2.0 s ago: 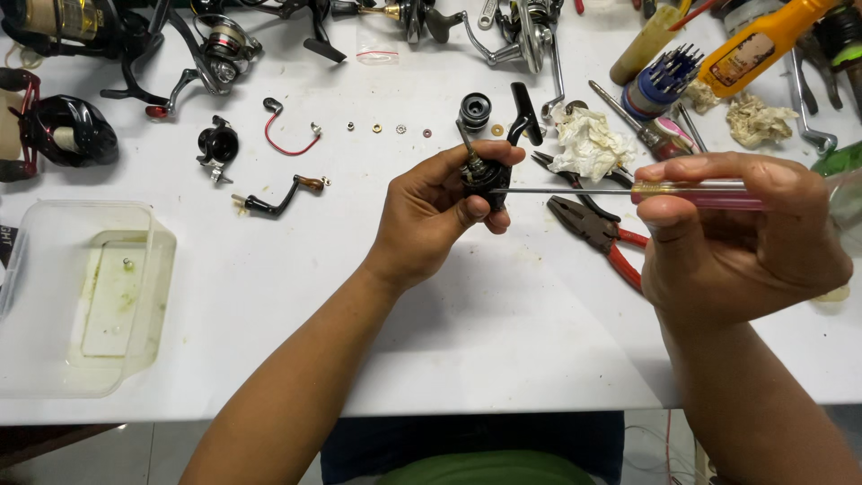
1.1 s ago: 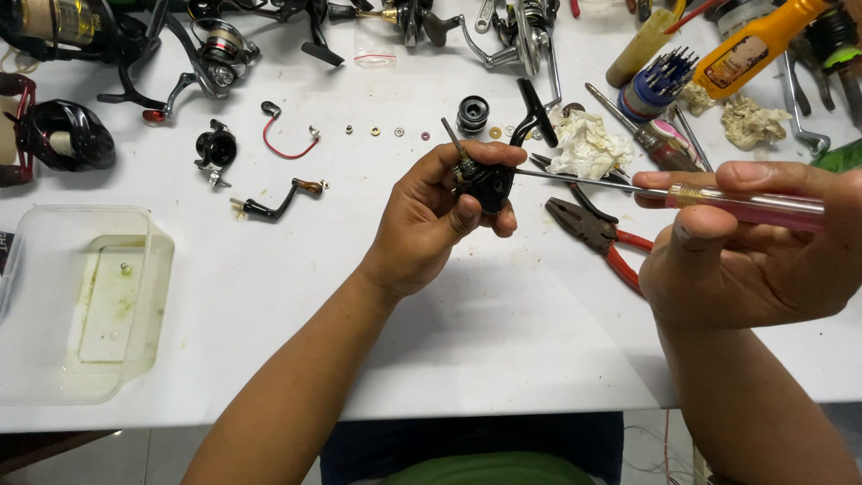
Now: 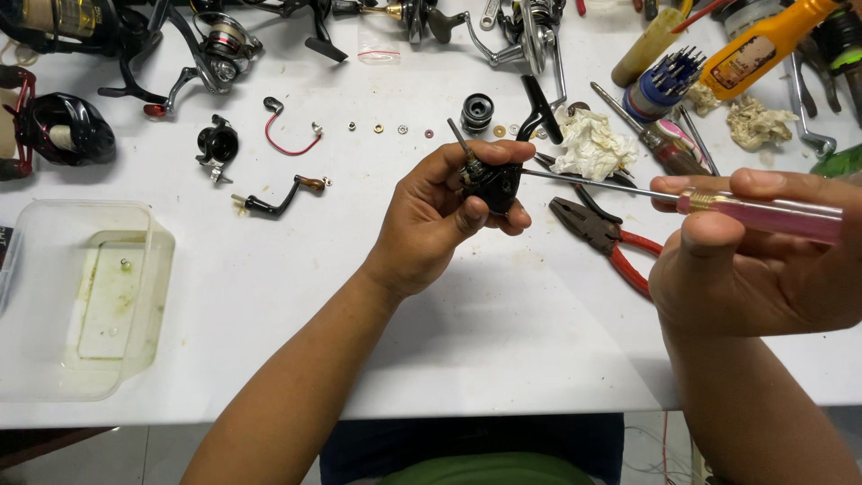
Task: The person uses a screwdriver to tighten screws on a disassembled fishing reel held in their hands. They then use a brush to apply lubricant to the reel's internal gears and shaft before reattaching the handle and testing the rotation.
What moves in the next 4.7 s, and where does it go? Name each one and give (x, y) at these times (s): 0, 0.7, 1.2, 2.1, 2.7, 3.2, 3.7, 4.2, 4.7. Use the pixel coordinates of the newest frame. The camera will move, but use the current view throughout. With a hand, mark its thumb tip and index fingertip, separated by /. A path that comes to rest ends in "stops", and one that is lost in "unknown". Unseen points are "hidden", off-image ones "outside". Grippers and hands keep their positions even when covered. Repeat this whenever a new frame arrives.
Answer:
pink-handled screwdriver: (690, 201) (667, 191) (658, 195) (642, 185) (529, 162) (583, 147) (694, 162) (668, 183) (654, 207)
left hand: (481, 205)/(505, 161) (483, 198)/(506, 153) (489, 200)/(511, 161) (481, 189)/(502, 154) (486, 198)/(509, 153) (469, 187)/(496, 145) (473, 183)/(501, 144) (478, 189)/(502, 148) (487, 195)/(508, 149)
right hand: (710, 232)/(778, 182) (740, 229)/(739, 170) (729, 229)/(811, 186) (705, 214)/(756, 173) (665, 173)/(668, 155) (589, 168)/(615, 143) (728, 179)/(768, 140) (674, 203)/(821, 170) (672, 234)/(774, 223)

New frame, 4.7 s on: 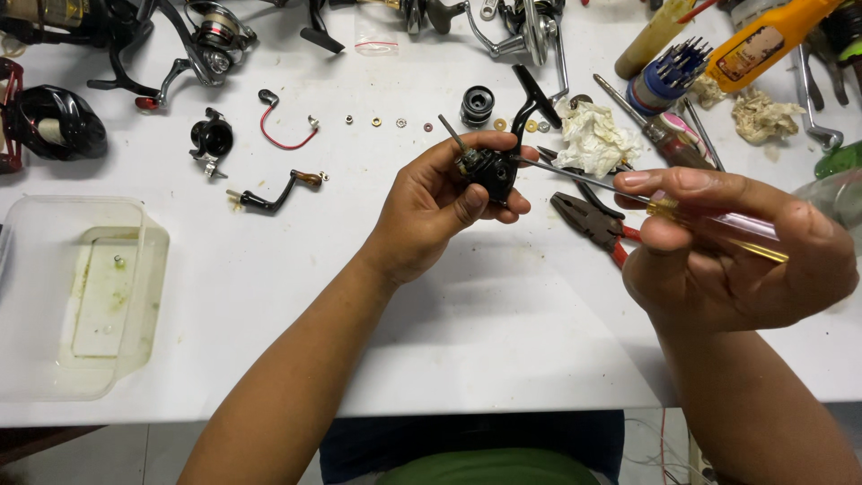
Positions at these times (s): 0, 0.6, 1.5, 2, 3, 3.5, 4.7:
black spinning reel body: (493, 170) (492, 168) (464, 143) (421, 121) (401, 112) (407, 118) (415, 120)
pink-handled screwdriver: (660, 205) (654, 205) (619, 176) (572, 154) (543, 154) stops
left hand: (487, 191)/(509, 143) (496, 192)/(510, 134) (475, 166)/(472, 108) (425, 147)/(429, 86) (400, 138)/(406, 72) (405, 146)/(414, 79) (415, 145)/(423, 89)
right hand: (677, 232)/(786, 223) (664, 233)/(776, 225) (618, 196)/(693, 194) (555, 166)/(573, 134) (547, 164)/(554, 149) (550, 164)/(557, 135) (557, 155)/(555, 141)

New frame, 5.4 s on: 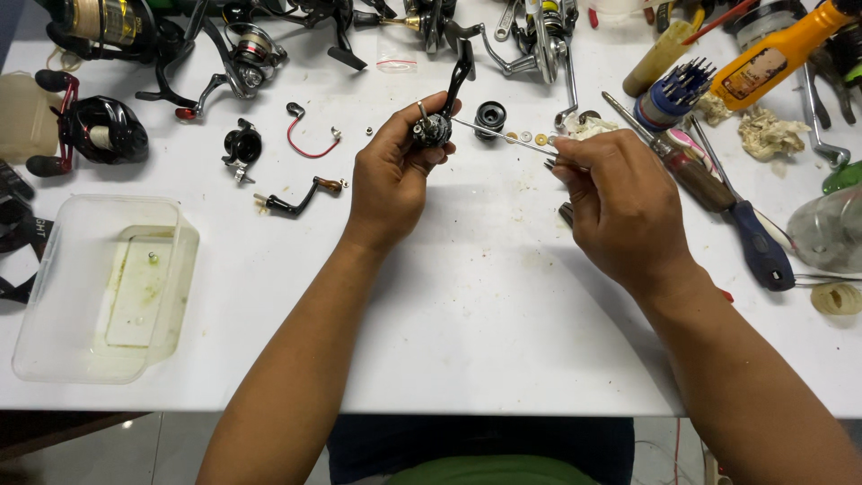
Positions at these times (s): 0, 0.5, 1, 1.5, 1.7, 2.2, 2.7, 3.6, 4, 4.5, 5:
right hand: (566, 161)/(561, 144) (547, 182)/(566, 145) (549, 171)/(553, 151) (564, 155)/(566, 140) (551, 169)/(556, 151) (548, 163)/(555, 143) (558, 165)/(554, 161) (546, 164)/(557, 149) (556, 167)/(554, 164) (560, 166)/(556, 156) (553, 170)/(552, 165)

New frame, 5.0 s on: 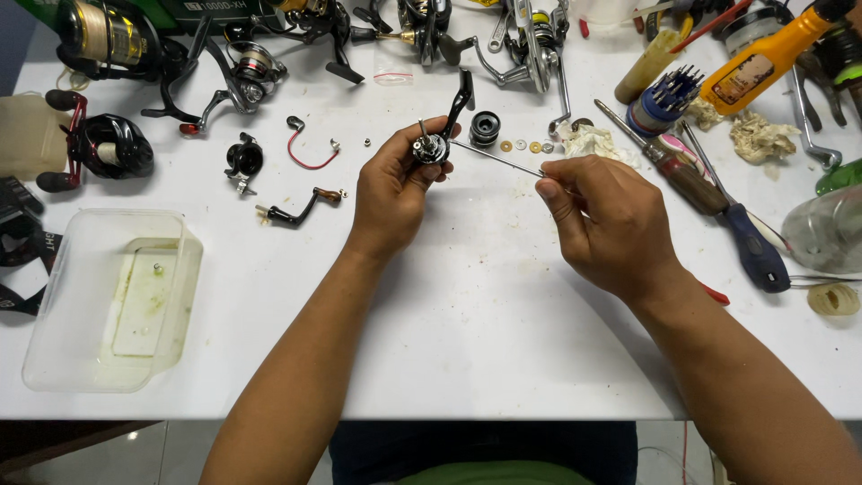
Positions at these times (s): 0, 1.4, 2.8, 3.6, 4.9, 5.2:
black spinning reel body: (432, 147) (436, 148) (492, 174) (491, 170) (496, 185) (495, 186)
pink-handled screwdriver: (545, 176) (548, 177) (557, 222) (626, 196) (583, 245) (576, 249)
left hand: (435, 166)/(443, 122) (438, 165)/(448, 120) (478, 180)/(501, 150) (486, 186)/(495, 151) (517, 214)/(497, 167) (518, 212)/(500, 168)
right hand: (544, 175)/(543, 171) (548, 174)/(552, 175) (507, 200)/(522, 193) (567, 160)/(576, 130) (524, 206)/(528, 203) (526, 201)/(529, 201)

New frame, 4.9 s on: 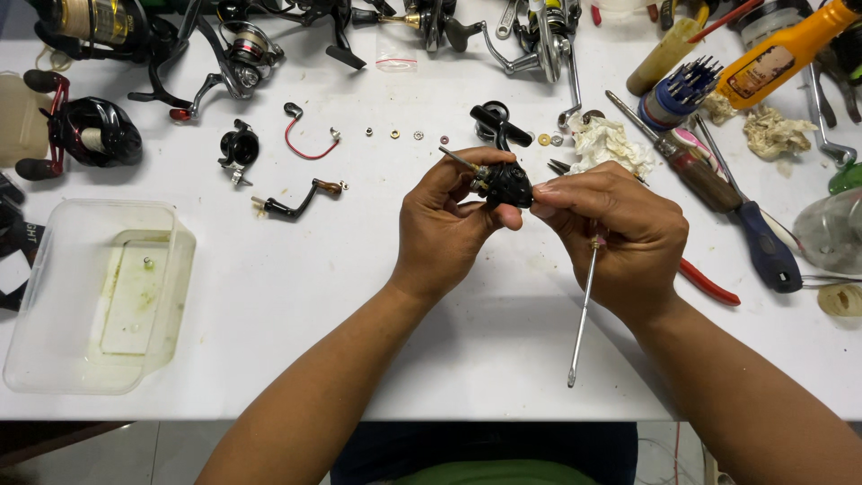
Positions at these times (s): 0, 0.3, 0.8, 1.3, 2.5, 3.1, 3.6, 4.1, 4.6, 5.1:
pink-handled screwdriver: (597, 245) (590, 250) (595, 236) (592, 235) (694, 138) (677, 175) (666, 172) (671, 172) (668, 173) (649, 177)
left hand: (526, 211)/(507, 162) (528, 209)/(510, 163) (526, 204)/(500, 153) (529, 209)/(511, 157) (489, 174)/(508, 160) (496, 178)/(511, 167) (500, 183)/(511, 167) (507, 190)/(514, 165) stops
right hand: (535, 203)/(540, 200) (539, 199)/(541, 198) (534, 205)/(540, 195) (532, 204)/(542, 200) (783, 94)/(757, 85) (685, 172)/(804, 123) (663, 170)/(775, 111) (672, 164)/(809, 91) (681, 164)/(797, 92) (681, 167)/(769, 109)

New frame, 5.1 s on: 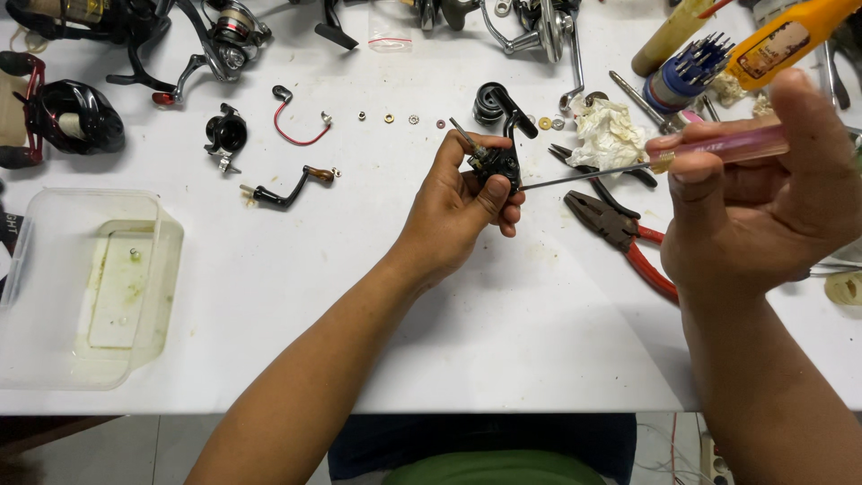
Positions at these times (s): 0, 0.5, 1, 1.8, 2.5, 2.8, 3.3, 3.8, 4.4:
pink-handled screwdriver: (659, 162) (651, 140) (645, 149) (649, 142) (644, 125) (644, 130) stops
right hand: (693, 151)/(792, 87) (756, 113)/(791, 30) (711, 121)/(766, 56) (724, 123)/(763, 43) (721, 92)/(757, 21) (720, 98)/(753, 27) (716, 121)/(743, 55) (716, 103)/(763, 30) (758, 118)/(787, 34)

